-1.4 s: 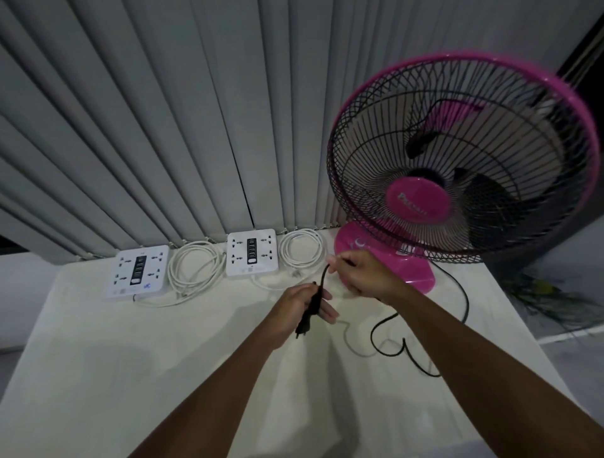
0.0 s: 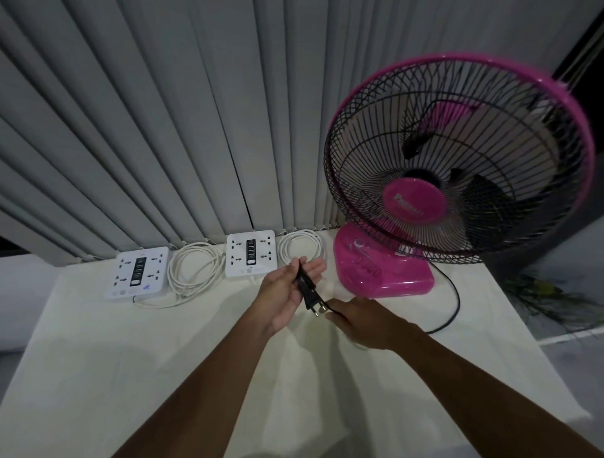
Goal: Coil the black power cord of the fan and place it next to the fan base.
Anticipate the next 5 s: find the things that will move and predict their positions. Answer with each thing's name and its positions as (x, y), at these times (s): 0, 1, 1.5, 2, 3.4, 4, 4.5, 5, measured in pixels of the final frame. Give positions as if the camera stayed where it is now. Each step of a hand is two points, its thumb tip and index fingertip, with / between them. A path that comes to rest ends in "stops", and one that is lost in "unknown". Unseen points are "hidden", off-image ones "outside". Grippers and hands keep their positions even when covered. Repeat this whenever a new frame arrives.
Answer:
black power cord with plug: (311, 291) (333, 296) (357, 313) (357, 300) (413, 306) (418, 306) (424, 300) (427, 302)
left hand: (297, 260)/(311, 263) (334, 269)/(342, 275) (365, 303)/(371, 314) (367, 278)/(375, 284) (408, 276)/(419, 292) (411, 289)/(413, 295) (400, 282)/(413, 285) (424, 297)/(411, 301)
right hand: (328, 311)/(326, 305) (355, 310)/(345, 292) (362, 311)/(370, 320) (371, 296)/(364, 302) (414, 289)/(412, 291) (417, 298)/(420, 307) (422, 287)/(430, 307) (422, 286)/(421, 297)

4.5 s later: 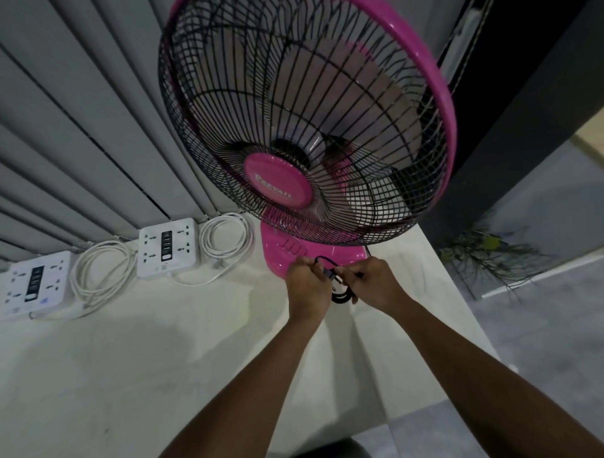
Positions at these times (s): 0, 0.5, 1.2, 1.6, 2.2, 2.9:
black power cord with plug: (338, 283) (342, 284) (339, 290) (350, 308) (375, 291) (388, 265)
left hand: (313, 267)/(322, 270) (338, 280)/(326, 285) (317, 265)/(321, 273) (355, 307)/(343, 290) (373, 289)/(374, 274) (387, 262)/(378, 251)
right hand: (338, 268)/(344, 290) (337, 268)/(337, 280) (351, 284)/(342, 280) (356, 320)/(353, 315) (400, 276)/(400, 266) (422, 267)/(418, 260)

